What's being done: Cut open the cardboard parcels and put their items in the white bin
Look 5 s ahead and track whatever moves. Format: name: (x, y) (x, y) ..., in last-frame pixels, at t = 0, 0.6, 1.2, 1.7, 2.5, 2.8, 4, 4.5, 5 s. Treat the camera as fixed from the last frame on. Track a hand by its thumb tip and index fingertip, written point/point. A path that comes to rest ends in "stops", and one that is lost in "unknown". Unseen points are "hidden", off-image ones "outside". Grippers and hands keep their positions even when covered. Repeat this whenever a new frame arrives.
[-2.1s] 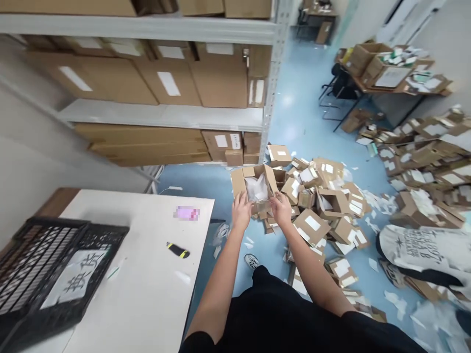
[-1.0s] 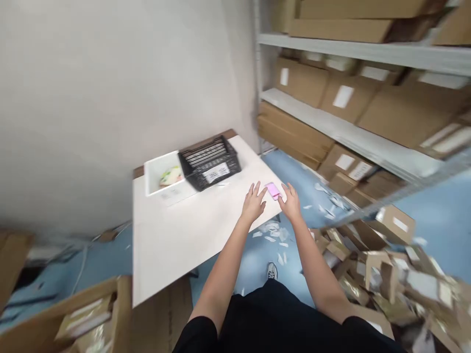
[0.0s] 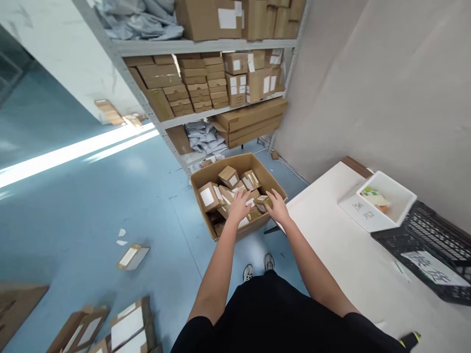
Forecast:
small taped cardboard parcel with white labels: (210, 196) (210, 196) (211, 192) (211, 193) (227, 174) (252, 171) (364, 244) (370, 252) (364, 250)
black and yellow utility knife: (409, 341) (409, 341) (409, 341) (409, 341) (409, 341) (409, 341) (409, 341) (409, 341) (408, 326)
left hand: (250, 204)/(250, 191) (237, 202)/(234, 193) (216, 207)/(210, 204) (221, 202)/(210, 201) (229, 193)/(227, 183) (249, 190)/(249, 179) (344, 255)/(355, 243) (358, 255)/(367, 245) (356, 253)/(361, 236)
right hand: (267, 204)/(265, 192) (250, 188)/(246, 180) (232, 198)/(227, 191) (228, 203)/(222, 194) (241, 185)/(238, 178) (263, 186)/(262, 178) (354, 264)/(358, 253) (385, 281)/(393, 271) (401, 327)/(409, 324)

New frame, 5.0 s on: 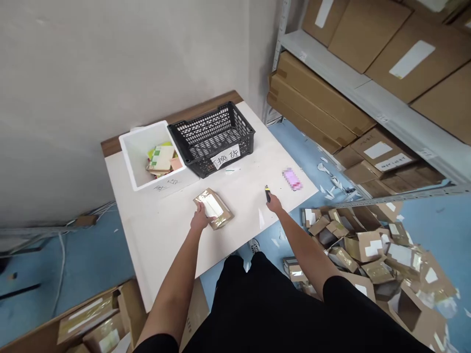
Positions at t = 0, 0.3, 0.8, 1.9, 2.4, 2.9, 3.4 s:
small taped cardboard parcel with white labels: (213, 208) (215, 207) (214, 210) (215, 208) (217, 204) (209, 205) (200, 214)
black and yellow utility knife: (268, 195) (266, 196) (207, 201) (225, 227) (236, 217) (226, 193) (226, 212)
right hand: (268, 202)/(268, 192) (264, 203)/(268, 192) (211, 204)/(208, 194) (231, 233)/(225, 222) (236, 222)/(238, 210) (221, 206)/(229, 190) (223, 209)/(227, 208)

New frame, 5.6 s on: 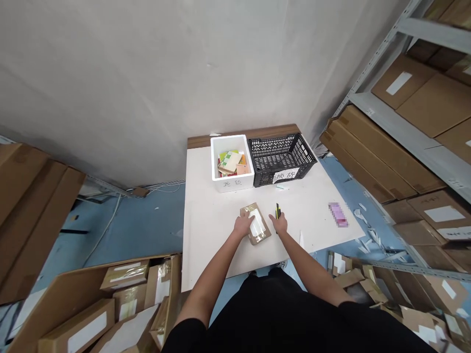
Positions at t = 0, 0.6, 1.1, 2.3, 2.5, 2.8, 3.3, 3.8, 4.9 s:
small taped cardboard parcel with white labels: (255, 224) (254, 222) (254, 224) (268, 225) (266, 227) (250, 224) (244, 220) (248, 219) (249, 217)
black and yellow utility knife: (277, 214) (278, 215) (279, 226) (280, 213) (277, 218) (271, 230) (265, 227) (265, 227) (252, 214)
left hand: (250, 228)/(253, 217) (260, 226)/(254, 216) (260, 228)/(253, 216) (261, 235)/(262, 227) (256, 235)/(257, 229) (238, 236)/(235, 229) (237, 227)/(232, 220) (245, 230)/(243, 209) (247, 230)/(245, 208)
right hand: (269, 216)/(276, 216) (273, 212)/(275, 215) (271, 223)/(277, 226) (273, 212)/(278, 215) (274, 211)/(274, 216) (269, 219)/(268, 226) (261, 217)/(259, 220) (259, 218)/(261, 224) (251, 222)/(252, 217)

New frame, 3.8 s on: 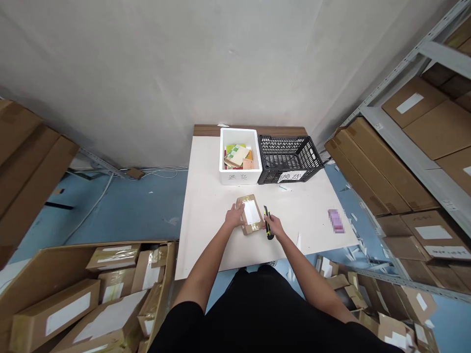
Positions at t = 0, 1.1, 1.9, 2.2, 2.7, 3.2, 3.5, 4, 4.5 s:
small taped cardboard parcel with white labels: (250, 214) (251, 213) (258, 213) (257, 212) (258, 211) (258, 212) (258, 211) (264, 210) (273, 210)
black and yellow utility knife: (268, 224) (255, 210) (275, 223) (279, 211) (283, 225) (283, 231) (279, 229) (281, 202) (291, 210)
left hand: (247, 225)/(246, 204) (249, 225)/(248, 203) (257, 225)/(250, 208) (259, 221)/(255, 210) (259, 219)/(258, 209) (259, 219)/(259, 208) (257, 214)/(257, 204) (259, 221)/(257, 213) (277, 224)/(268, 217)
right hand: (263, 215)/(264, 221) (253, 218)/(254, 213) (270, 222)/(274, 224) (277, 207)/(277, 210) (278, 212)/(278, 221) (279, 221)/(281, 229) (274, 219)/(276, 225) (273, 199)/(280, 201) (282, 214)/(288, 212)

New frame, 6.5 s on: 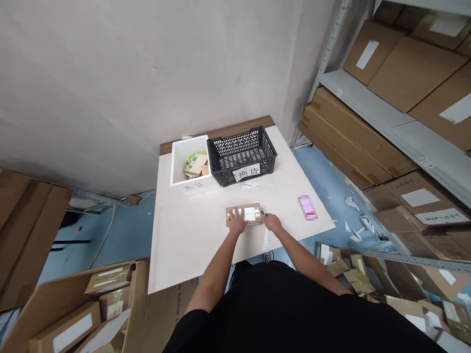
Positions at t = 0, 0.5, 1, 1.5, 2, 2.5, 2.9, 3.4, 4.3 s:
small taped cardboard parcel with white labels: (244, 215) (243, 215) (244, 216) (246, 219) (248, 219) (250, 218) (250, 219) (252, 223) (253, 218)
black and yellow utility knife: (267, 218) (271, 228) (282, 219) stops
translucent white plastic wrap: hidden hidden hidden hidden hidden (248, 229) (248, 229) (248, 229) (241, 221)
left hand: (249, 220)/(242, 208) (249, 221)/(242, 209) (241, 220)/(235, 209) (241, 224)/(236, 226) (239, 223)/(239, 229) (235, 224)/(227, 220) (247, 234)/(250, 228) (249, 248)/(247, 237) (250, 244)/(247, 241)
right hand: (262, 215)/(264, 220) (264, 220)/(266, 227) (281, 218)/(286, 211) (248, 215)/(256, 201) (246, 224)/(255, 204) (261, 218)/(266, 206) (258, 221)/(253, 214) (254, 206)/(254, 199) (244, 224)/(247, 211)

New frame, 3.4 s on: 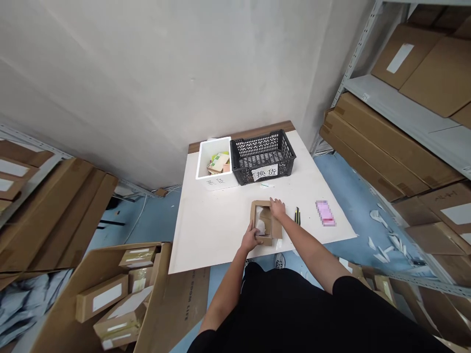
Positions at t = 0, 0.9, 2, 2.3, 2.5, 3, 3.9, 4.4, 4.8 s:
small taped cardboard parcel with white labels: (266, 222) (267, 217) (268, 216) (252, 214) (223, 213) (211, 218) stops
translucent white plastic wrap: (263, 224) (259, 212) (266, 210) (259, 210) (250, 210) (274, 209) (291, 207) (286, 213) (286, 213)
tan packet with colorful print: hidden hidden hidden hidden (261, 207) (265, 214) (267, 213) (269, 214) (258, 201)
left hand: (262, 244)/(260, 233) (263, 240)/(261, 237) (263, 238)/(261, 238) (248, 235)/(247, 235) (221, 233)/(221, 233) (215, 234)/(215, 227) (259, 221)/(256, 217) (263, 223)/(261, 222) (252, 212)/(250, 211)
right hand: (270, 205)/(270, 198) (259, 220)/(262, 209) (266, 220)/(264, 209) (266, 213)/(263, 201) (271, 209)/(271, 198) (267, 223)/(267, 209) (291, 220)/(292, 216) (285, 223)/(287, 214) (268, 206)/(269, 202)

